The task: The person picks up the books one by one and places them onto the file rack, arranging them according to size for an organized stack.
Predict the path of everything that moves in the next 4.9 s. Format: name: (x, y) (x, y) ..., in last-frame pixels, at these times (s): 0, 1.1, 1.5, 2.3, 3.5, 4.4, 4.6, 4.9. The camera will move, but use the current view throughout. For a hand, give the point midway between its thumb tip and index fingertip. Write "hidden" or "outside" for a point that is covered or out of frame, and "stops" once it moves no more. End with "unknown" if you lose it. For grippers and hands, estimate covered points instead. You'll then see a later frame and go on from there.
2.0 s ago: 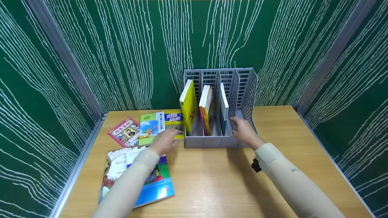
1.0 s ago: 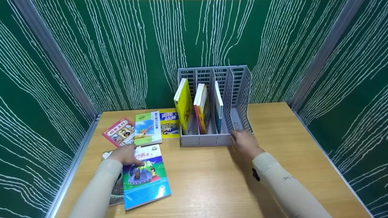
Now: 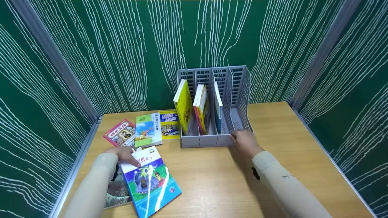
blue and white cartoon book: (149, 180) (158, 172) (175, 157) (195, 129) (211, 121) (216, 92) (226, 87) (229, 93)
left hand: (145, 158) (158, 154) (169, 145) (182, 126) (196, 123) (198, 121) (199, 125) (200, 132)
right hand: (239, 136) (238, 134) (236, 120) (213, 128) (212, 128) (234, 102) (240, 96) (238, 98)

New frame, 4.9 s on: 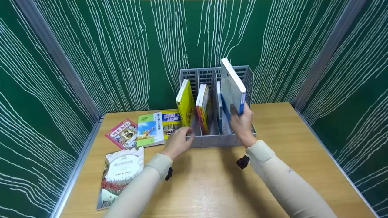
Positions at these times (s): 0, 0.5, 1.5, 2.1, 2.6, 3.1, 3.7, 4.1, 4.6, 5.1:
blue and white cartoon book: (232, 93) (226, 94) (223, 104) (219, 106) (223, 105) stops
left hand: (202, 132) (198, 137) (195, 137) (195, 137) (195, 136) (175, 136) (145, 145) (136, 157) (135, 160) (135, 152)
right hand: (241, 99) (236, 102) (234, 120) (232, 117) (234, 119) (238, 126) (239, 134) stops

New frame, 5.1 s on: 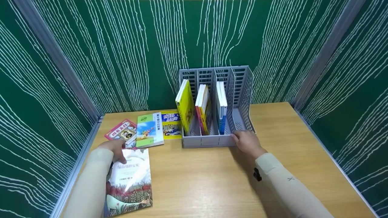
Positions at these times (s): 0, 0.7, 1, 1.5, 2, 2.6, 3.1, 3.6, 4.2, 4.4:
white book with red flower cover: (129, 180) (136, 177) (146, 169) (160, 161) (173, 149) (185, 130) (195, 118) (201, 115) (211, 117) (215, 119)
left hand: (135, 153) (143, 151) (149, 146) (158, 140) (164, 136) (173, 126) (182, 118) (189, 117) (198, 119) (201, 120)
right hand: (239, 134) (240, 135) (239, 135) (240, 135) (240, 129) (238, 109) (217, 119) (209, 130) (216, 123) (218, 122)

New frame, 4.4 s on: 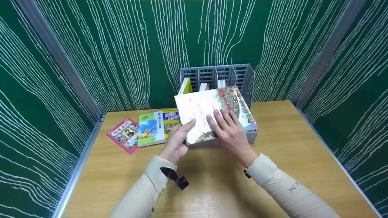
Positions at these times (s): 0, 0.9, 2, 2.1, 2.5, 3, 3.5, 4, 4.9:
white book with red flower cover: (215, 115) (225, 90) (236, 90) (235, 90) (234, 92) (234, 98) (229, 103) stops
left hand: (202, 118) (207, 123) (197, 136) (196, 136) (195, 137) (195, 137) (196, 137) (196, 137) (164, 133)
right hand: (219, 120) (243, 100) (240, 100) (239, 100) (240, 102) (240, 111) (235, 119) (235, 117) (237, 128)

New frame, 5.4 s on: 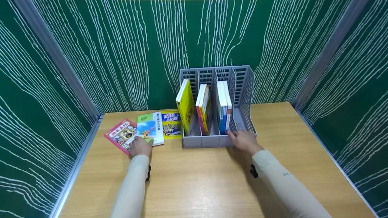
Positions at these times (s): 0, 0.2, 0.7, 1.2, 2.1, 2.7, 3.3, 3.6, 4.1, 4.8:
light green book: (150, 129) (150, 130) (152, 130) (153, 128) (157, 100) (189, 100) (212, 111) (215, 114) (227, 108) (265, 94)
left hand: (153, 140) (153, 139) (158, 138) (156, 132) (159, 113) (180, 117) (204, 125) (208, 129) (205, 125) (197, 130)
right hand: (237, 131) (237, 131) (237, 131) (238, 131) (246, 109) (231, 108) (222, 115) (228, 113) (244, 108) (278, 99)

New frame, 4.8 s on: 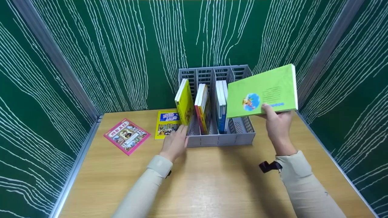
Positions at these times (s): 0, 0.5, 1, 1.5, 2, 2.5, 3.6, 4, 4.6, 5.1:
light green book: (263, 93) (263, 99) (251, 107) (244, 105) (240, 104) (238, 106) (243, 108) stops
left hand: (196, 130) (199, 134) (198, 136) (198, 136) (198, 136) (198, 136) (200, 136) (188, 130) (173, 135) (177, 139)
right hand: (276, 98) (275, 103) (259, 114) (252, 109) (248, 106) (245, 110) (251, 112) (259, 117) (238, 130) (238, 133)

